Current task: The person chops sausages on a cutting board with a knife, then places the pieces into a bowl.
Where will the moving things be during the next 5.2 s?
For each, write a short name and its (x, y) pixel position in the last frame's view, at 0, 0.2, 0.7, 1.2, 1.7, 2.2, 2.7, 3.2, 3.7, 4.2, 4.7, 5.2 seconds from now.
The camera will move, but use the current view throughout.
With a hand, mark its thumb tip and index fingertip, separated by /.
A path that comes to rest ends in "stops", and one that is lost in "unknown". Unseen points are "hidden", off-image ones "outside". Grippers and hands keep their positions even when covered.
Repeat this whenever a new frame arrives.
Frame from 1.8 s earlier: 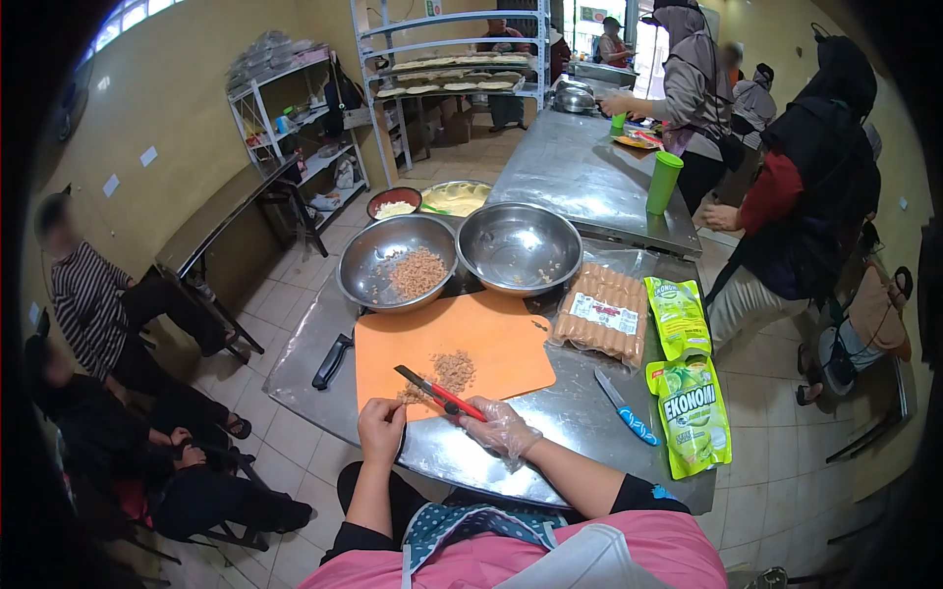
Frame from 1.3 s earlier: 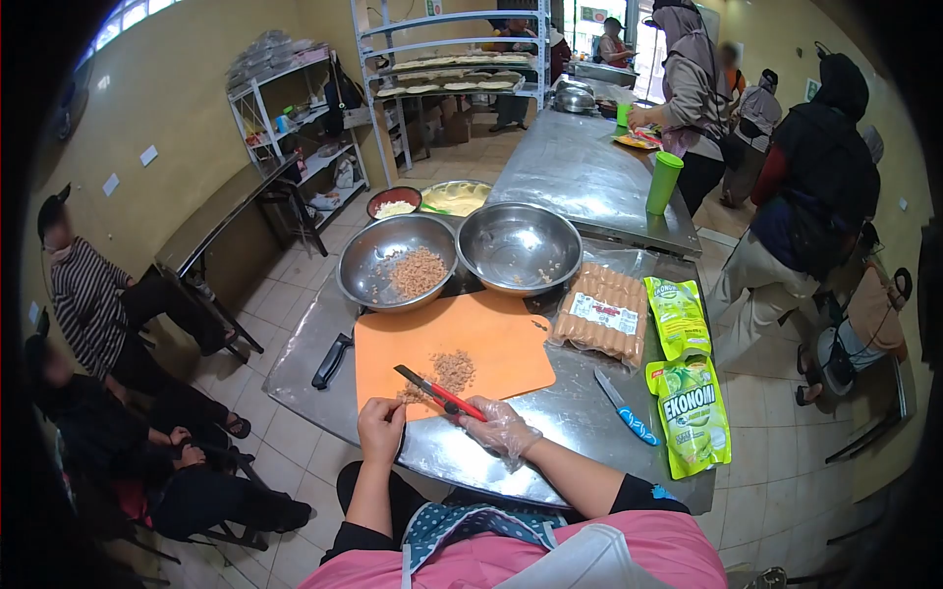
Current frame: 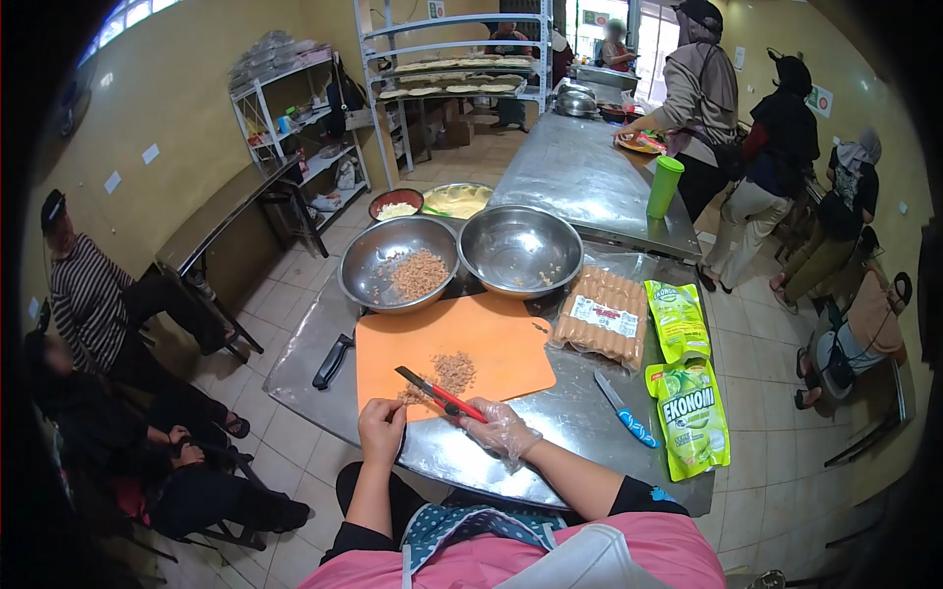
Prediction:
red-handled knife: (441, 393) (441, 394) (442, 392) (449, 381) (446, 386) (436, 406) (427, 413) (420, 413) (436, 407) (417, 409) (435, 421) (419, 412)
right hand: (461, 423)/(460, 418) (461, 422)/(459, 418) (461, 423)/(459, 416) (469, 412)/(467, 400) (466, 415)/(461, 402) (463, 433)/(454, 403) (460, 441)/(444, 411) (458, 443)/(432, 412) (471, 439)/(451, 409) (451, 437)/(429, 409) (473, 450)/(451, 425) (456, 442)/(432, 412)

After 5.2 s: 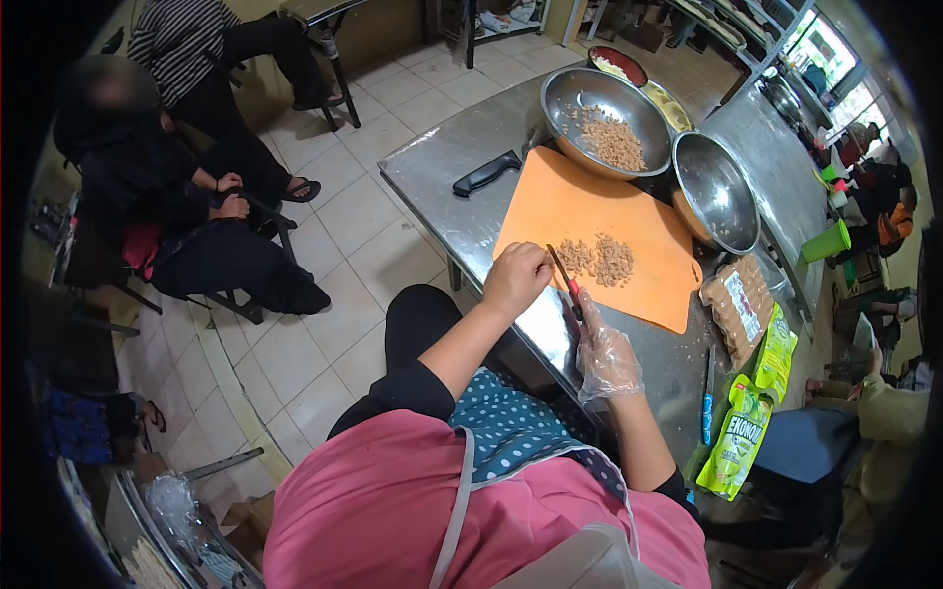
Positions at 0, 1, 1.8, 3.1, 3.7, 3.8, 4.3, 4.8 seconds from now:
red-handled knife: (569, 283) (573, 304) (564, 289) (575, 305) (560, 291) (562, 295) (559, 292) (567, 307)
right hand: (587, 335)/(582, 292) (591, 357)/(587, 316) (582, 341)/(577, 300) (588, 353)/(592, 311) (579, 343)/(573, 298) (579, 348)/(573, 302) (572, 341)/(570, 302) (583, 359)/(578, 319)

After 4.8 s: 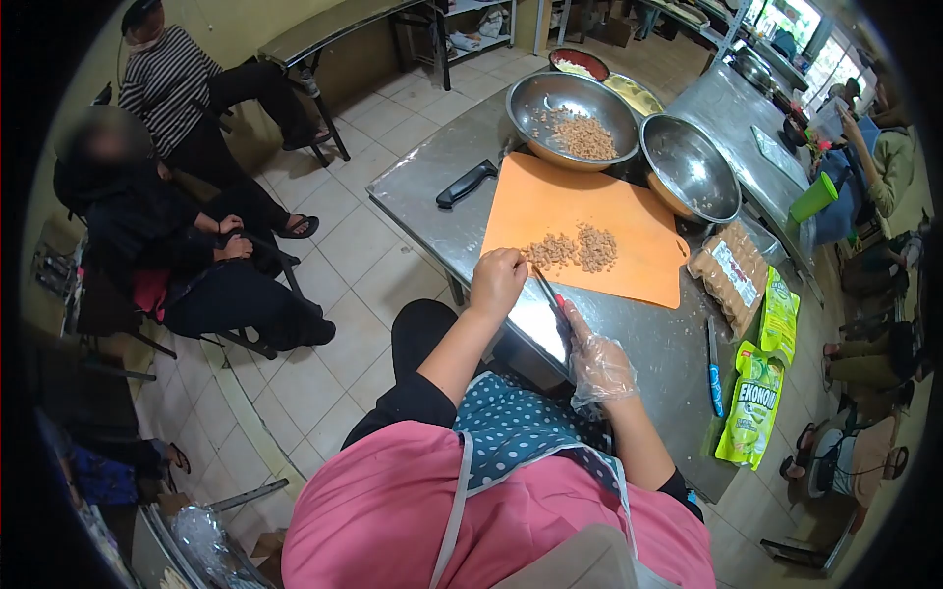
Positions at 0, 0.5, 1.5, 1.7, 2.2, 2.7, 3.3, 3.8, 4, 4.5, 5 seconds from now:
red-handled knife: (554, 296) (545, 284) (552, 294) (549, 284) (545, 285) (540, 276) (541, 283) (569, 285) (549, 287) (543, 291) (539, 290)
sausage piece: (528, 258) (525, 259) (524, 260) (523, 259) (521, 259) (521, 259) (519, 260) stops
right hand: (577, 344)/(566, 305) (563, 328)/(556, 292) (577, 341)/(563, 301) (574, 334)/(561, 290) (572, 332)/(557, 292) (564, 323)/(551, 283) (577, 337)/(557, 289) (586, 326)/(583, 287) (572, 331)/(564, 291) (575, 344)/(557, 297) (569, 341)/(552, 296)

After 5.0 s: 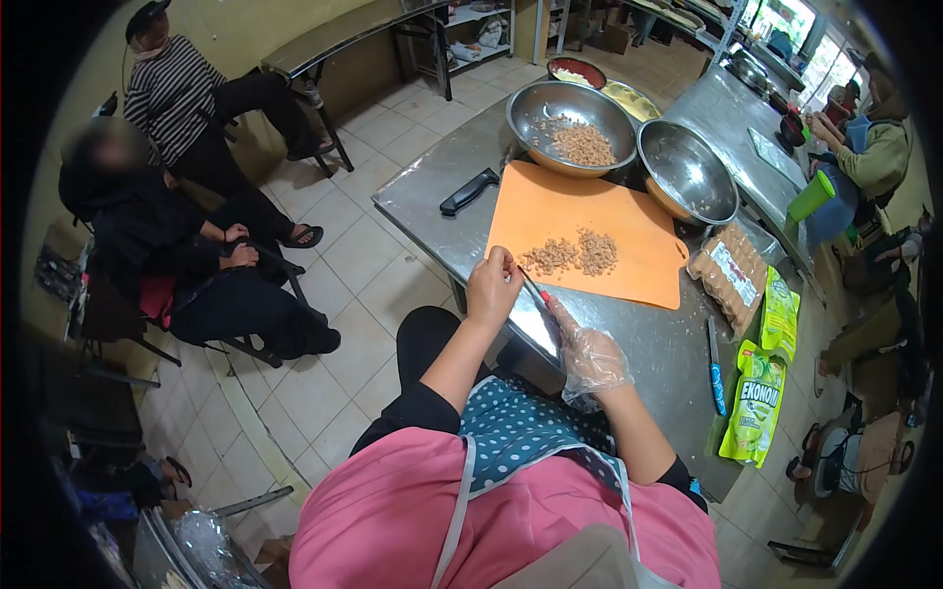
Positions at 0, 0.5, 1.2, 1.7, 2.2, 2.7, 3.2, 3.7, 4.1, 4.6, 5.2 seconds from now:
red-handled knife: (541, 293) (545, 299) (548, 287) (537, 285) (536, 285) (558, 290) (570, 292) (594, 295) (667, 292) (704, 283) (699, 291)
left hand: (515, 266)/(506, 262) (511, 264)/(506, 259) (513, 268)/(508, 257) (512, 264)/(508, 263) (511, 263)/(506, 265) (512, 259)/(513, 249) (571, 315)/(564, 273) (558, 276)/(544, 237) (527, 244)/(526, 238) (527, 249)/(526, 245) unknown
right hand: (571, 343)/(553, 298) (576, 345)/(560, 304) (564, 328)/(562, 293) (559, 331)/(549, 291) (557, 327)/(548, 289) (584, 338)/(573, 303) (594, 330)/(590, 301) (604, 338)/(606, 310) (657, 332)/(668, 311) (717, 290)/(698, 284) (707, 288)/(693, 287)

